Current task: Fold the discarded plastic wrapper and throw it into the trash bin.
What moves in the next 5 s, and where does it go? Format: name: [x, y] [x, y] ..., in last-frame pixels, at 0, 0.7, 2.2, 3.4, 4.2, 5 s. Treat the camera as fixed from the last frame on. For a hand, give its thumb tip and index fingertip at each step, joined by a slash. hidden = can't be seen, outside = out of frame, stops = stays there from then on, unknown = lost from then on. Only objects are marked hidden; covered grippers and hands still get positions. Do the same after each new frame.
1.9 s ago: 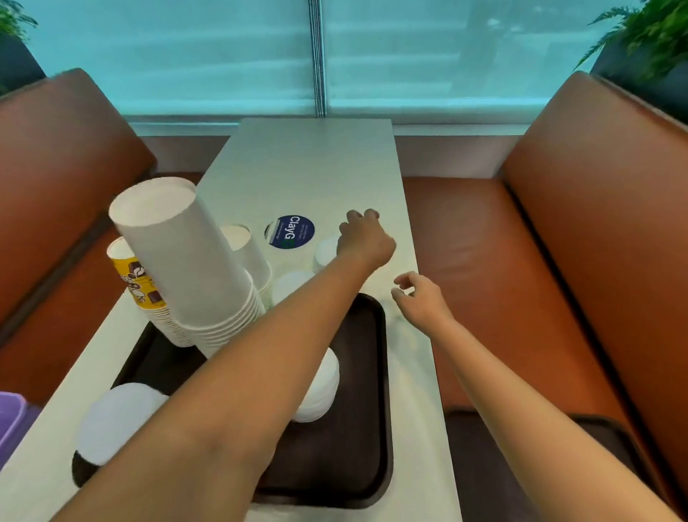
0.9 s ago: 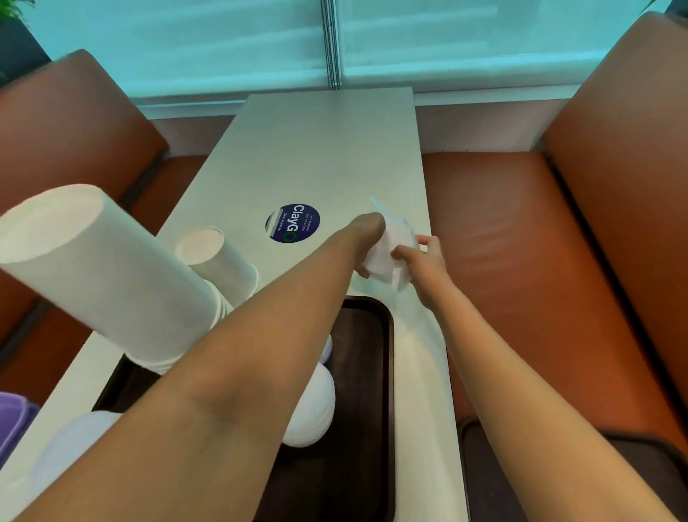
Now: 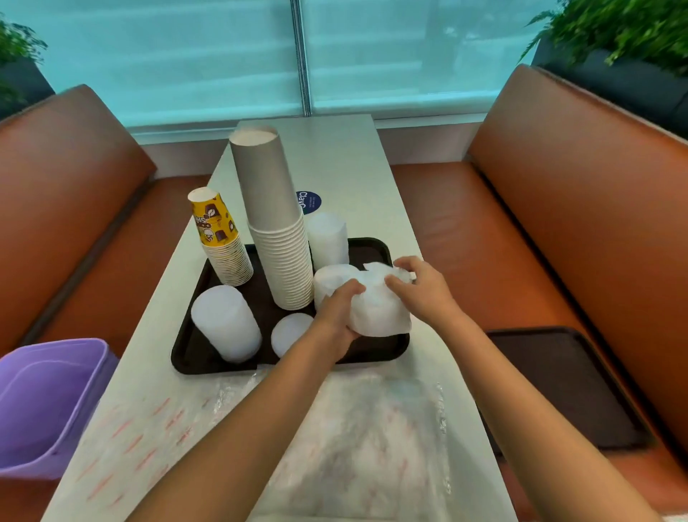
translucent plastic bag: [378, 301] [354, 321] [366, 325] [371, 321] [367, 324] [359, 327]
small bunch of white lids: hidden hidden hidden hidden [356, 324] [298, 330]
left hand: [363, 292]/[366, 288] [340, 326]/[331, 310] [371, 295]/[363, 270] [363, 321]/[360, 309] [356, 314]/[359, 302] [287, 343]/[300, 317]
right hand: [387, 281]/[385, 271] [412, 256]/[399, 250] [370, 306]/[375, 324] [397, 309]/[384, 303] [403, 302]/[391, 298] [412, 314]/[396, 302]

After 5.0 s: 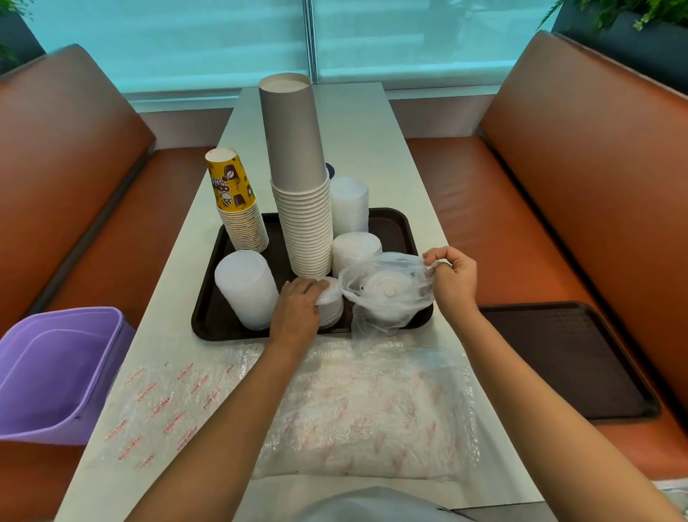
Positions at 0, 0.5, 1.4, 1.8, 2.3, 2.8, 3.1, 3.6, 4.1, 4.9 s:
translucent plastic bag: [389, 291] [389, 291] [389, 290] [402, 288] [408, 288] [406, 290] [394, 291] stops
small bunch of white lids: hidden hidden hidden hidden hidden hidden [354, 242] [325, 291] stops
left hand: [311, 309]/[323, 283] [348, 316]/[317, 268] [346, 297]/[317, 263] [392, 280]/[406, 274] [394, 295]/[404, 261] [392, 284]/[402, 268] [335, 232]/[337, 213] [315, 316]/[324, 297] [340, 325]/[328, 275] [344, 323]/[323, 269]
right hand: [441, 279]/[427, 266] [445, 279]/[432, 264] [416, 256]/[415, 259] [415, 252]/[411, 254] [422, 254]/[417, 255] [421, 251]/[418, 254] [423, 254]/[422, 260] [437, 258]/[442, 266] [432, 260]/[437, 269] [430, 261]/[435, 268]

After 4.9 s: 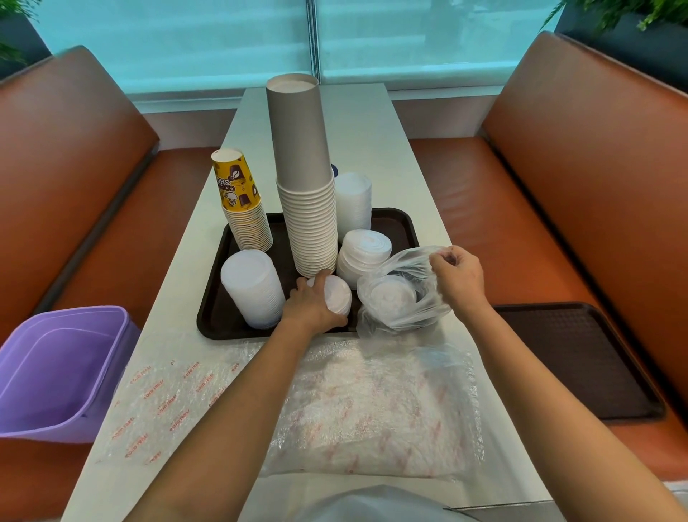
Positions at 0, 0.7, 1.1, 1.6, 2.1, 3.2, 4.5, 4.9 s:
translucent plastic bag: [402, 292] [421, 289] [431, 315] [441, 297] [434, 290] [426, 305] stops
small bunch of white lids: hidden hidden hidden hidden [433, 292] [380, 262] [336, 288] [331, 292]
left hand: [348, 322]/[327, 269] [409, 282]/[419, 269] [431, 323]/[431, 312] [437, 289]/[426, 277] [424, 275]/[418, 256] [369, 256]/[370, 241] [357, 314]/[325, 264] [403, 275]/[413, 268]
right hand: [435, 260]/[440, 267] [418, 246]/[417, 246] [427, 302]/[446, 291] [462, 274]/[444, 267] [453, 261]/[413, 271] [448, 281]/[416, 285] [451, 283]/[413, 277] [437, 273]/[406, 276]

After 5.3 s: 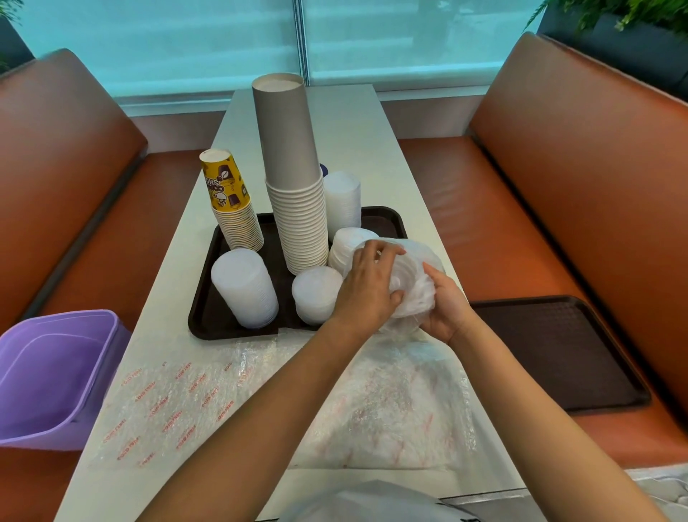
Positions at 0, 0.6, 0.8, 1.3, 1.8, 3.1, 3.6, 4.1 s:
translucent plastic bag: [411, 283] [412, 291] [413, 294] [409, 295] [412, 293] [367, 341] [324, 351] [349, 361]
small bunch of white lids: [402, 277] [348, 248] [330, 260] [329, 278] [328, 280] [306, 283] hidden hidden
left hand: [399, 288]/[400, 248] [340, 255]/[342, 238] [308, 276]/[328, 252] [351, 292]/[323, 253] [348, 300]/[312, 258] [389, 311]/[384, 293] [318, 271]/[323, 282] [312, 270]/[312, 282]
right hand: [416, 264]/[393, 267] [442, 273]/[425, 278] [442, 276]/[427, 280] [441, 278]/[425, 282] [439, 275]/[421, 280] [400, 313]/[388, 292] [380, 336]/[370, 321] [463, 320]/[457, 327]

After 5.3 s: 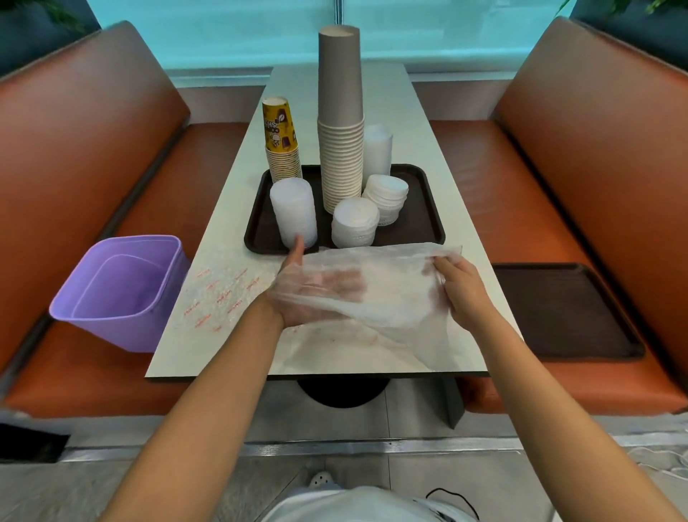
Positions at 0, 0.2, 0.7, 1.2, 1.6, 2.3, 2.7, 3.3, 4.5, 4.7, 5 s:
translucent plastic bag: [371, 296] [370, 291] [342, 293] [341, 291] [375, 302] [364, 299] [365, 298] [373, 301] [374, 302] [370, 299] [366, 300]
left hand: [312, 234]/[359, 270] [329, 239]/[344, 235] [298, 257]/[311, 244] [280, 256]/[288, 241] [359, 302]/[364, 282] [308, 262]/[287, 264] [314, 264]/[317, 278] [303, 277]/[292, 301] [340, 301]/[340, 276] [329, 299]/[315, 272] [321, 286]/[314, 264]
right hand: [434, 260]/[423, 265] [424, 259]/[415, 263] [422, 266]/[410, 268] [390, 255]/[397, 238] [352, 310]/[356, 286] [363, 294]/[371, 273] [363, 300]/[372, 274] [364, 299]/[374, 274] [372, 296]/[376, 276] [394, 293]/[400, 273] [391, 292]/[407, 269]

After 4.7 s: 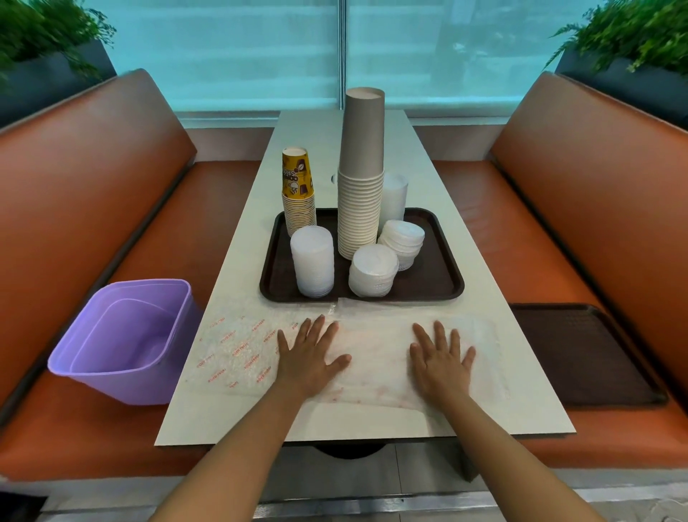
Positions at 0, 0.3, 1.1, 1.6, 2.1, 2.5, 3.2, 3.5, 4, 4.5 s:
translucent plastic bag: [396, 353] [392, 354] [388, 365] [369, 370] stops
tall stack of translucent lids: [313, 260] [313, 260] [313, 260] [313, 260] [313, 254] [311, 251] [299, 257] [286, 257] [283, 257] [284, 239]
short stack of white lids: [373, 270] [373, 270] [373, 270] [373, 270] [373, 267] [370, 266] [360, 267] [358, 268] [359, 269] [366, 265]
left hand: [355, 354]/[334, 322] [345, 339]/[335, 314] [355, 344]/[355, 324] [326, 287]/[278, 260] [340, 278]/[286, 247] [333, 273]/[293, 252] [323, 278]/[276, 257] [306, 279]/[263, 261] [310, 279]/[259, 253] [322, 237]/[313, 229]
right hand: [419, 345]/[422, 322] [416, 344]/[430, 319] [430, 339]/[450, 325] [401, 302]/[411, 285] [382, 264]/[397, 256] [374, 268]/[385, 256] [350, 281]/[348, 244] [351, 284]/[347, 248] [354, 284]/[359, 247] [372, 248]/[377, 236]

